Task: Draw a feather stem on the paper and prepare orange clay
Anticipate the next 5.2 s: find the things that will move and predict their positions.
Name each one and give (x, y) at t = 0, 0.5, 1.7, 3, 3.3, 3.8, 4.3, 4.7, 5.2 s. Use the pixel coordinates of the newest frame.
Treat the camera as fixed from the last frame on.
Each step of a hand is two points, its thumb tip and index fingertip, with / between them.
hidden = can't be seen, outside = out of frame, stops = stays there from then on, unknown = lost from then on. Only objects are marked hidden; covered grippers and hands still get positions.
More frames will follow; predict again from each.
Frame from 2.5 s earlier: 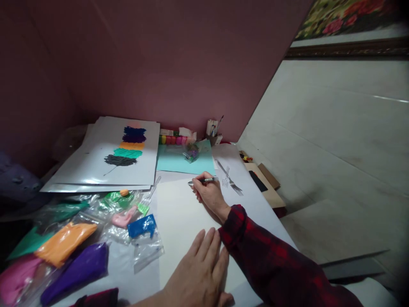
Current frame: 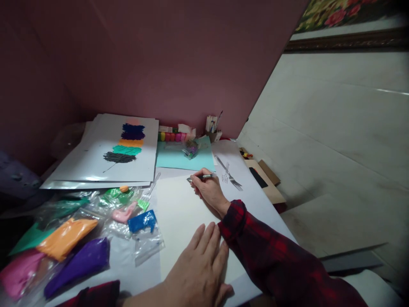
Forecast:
black and grey pen: (203, 177) (202, 178) (206, 184) (213, 196) (216, 200) (220, 204) (223, 211) (227, 220) (232, 230)
left hand: (235, 289)/(230, 242) (234, 288)/(230, 242) (233, 287)/(230, 243) (234, 287)/(229, 243) (233, 287)/(229, 242) (233, 285)/(228, 244) (232, 283)/(230, 251) (230, 283)/(231, 258) (225, 290)/(230, 269)
right hand: (192, 176)/(195, 179) (192, 177)/(195, 182) (195, 183)/(198, 187) (201, 194)/(205, 199) (204, 198)/(208, 203) (208, 202)/(212, 207) (211, 208)/(215, 214) (214, 216)/(218, 224) (217, 225)/(222, 234)

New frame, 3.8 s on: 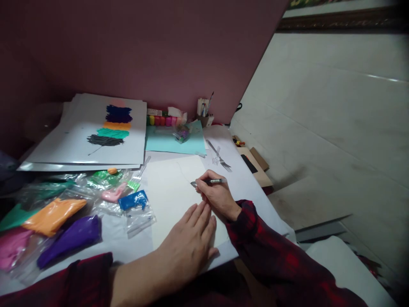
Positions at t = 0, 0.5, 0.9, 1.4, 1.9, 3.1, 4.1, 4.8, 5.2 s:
black and grey pen: (209, 182) (212, 188) (215, 195) (220, 204) (222, 211) (224, 223) (223, 229) (219, 237) (220, 239)
left hand: (219, 248)/(216, 217) (218, 247)/(217, 223) (216, 247)/(218, 227) (211, 252)/(217, 237) (216, 259)/(218, 247) (226, 303)/(227, 284) (224, 300)/(223, 277) (218, 306)/(222, 277) (216, 306)/(223, 279)
right hand: (198, 181)/(201, 185) (200, 186)/(204, 192) (203, 193)/(207, 200) (206, 201)/(210, 208) (206, 208)/(211, 215) (207, 224)/(213, 231) (207, 234)/(213, 238) (205, 242)/(209, 246) (203, 247)/(208, 252)

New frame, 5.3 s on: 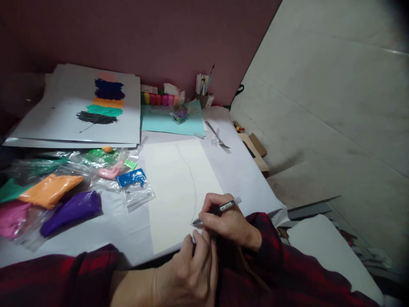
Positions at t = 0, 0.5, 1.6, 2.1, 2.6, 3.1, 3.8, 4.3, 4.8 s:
black and grey pen: (217, 211) (216, 211) (209, 164) (208, 165) (208, 164) (208, 165) (210, 166) stops
left hand: (212, 266)/(219, 244) (213, 267)/(219, 244) (212, 254)/(213, 241) (210, 253)/(212, 240) (212, 252)/(213, 240) (213, 256)/(212, 240) (213, 260)/(213, 241) (214, 252)/(213, 239) (216, 254)/(213, 240)
right hand: (201, 218)/(205, 221) (200, 218)/(204, 222) (196, 162)/(199, 166) (195, 163)/(198, 167) (196, 163)/(199, 167) (197, 164)/(200, 168) (197, 166)/(201, 169) stops

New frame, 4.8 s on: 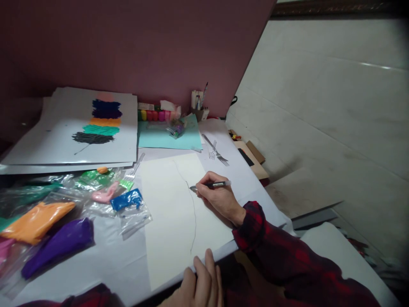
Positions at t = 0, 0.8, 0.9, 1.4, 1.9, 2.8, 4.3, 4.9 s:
black and grey pen: (210, 186) (212, 190) (212, 190) (214, 192) (216, 194) (218, 200) (220, 203) (220, 205)
left hand: (221, 283)/(217, 267) (215, 289)/(217, 268) (215, 289)/(216, 268) (217, 291)/(216, 269) (216, 291)/(217, 268) (211, 301)/(215, 273) (211, 300)/(217, 273) (210, 303)/(218, 274)
right hand: (197, 186)/(201, 190) (198, 189)/(202, 194) (198, 190)/(202, 195) (200, 192)/(204, 197) (202, 195)/(206, 200) (203, 201)/(207, 206) (204, 204)/(208, 210) (204, 208)/(209, 212)

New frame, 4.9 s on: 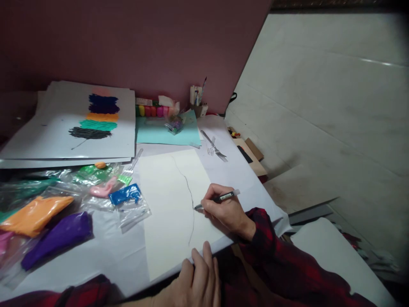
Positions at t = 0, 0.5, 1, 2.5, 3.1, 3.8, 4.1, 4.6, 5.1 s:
black and grey pen: (217, 200) (218, 200) (218, 200) (218, 204) (218, 204) (218, 207) (218, 207) (218, 210) (218, 213)
left hand: (207, 292)/(215, 265) (208, 291)/(215, 264) (207, 288)/(216, 264) (216, 280)/(214, 261) (215, 278)/(215, 260) (216, 282)/(215, 262) (216, 280)/(215, 261) stops
right hand: (202, 202)/(207, 206) (202, 202)/(207, 206) (203, 204)/(208, 208) (204, 208)/(209, 212) (205, 208)/(209, 212) (204, 212)/(209, 214) (204, 212)/(210, 214) (203, 217)/(209, 219) (203, 219)/(209, 221)

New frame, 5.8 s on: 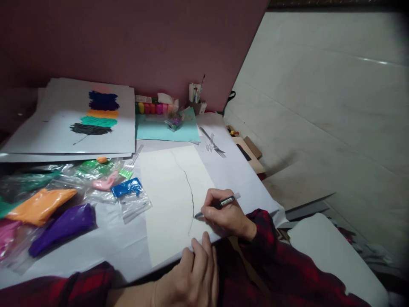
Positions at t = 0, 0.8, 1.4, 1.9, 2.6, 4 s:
black and grey pen: (218, 206) (219, 209) (217, 212) (219, 212) (218, 215) (217, 219)
right hand: (202, 211)/(208, 213) (203, 214)/(208, 216) (202, 217)/(207, 220) (202, 216)/(207, 220) (202, 220)/(206, 224) (202, 225)/(204, 229)

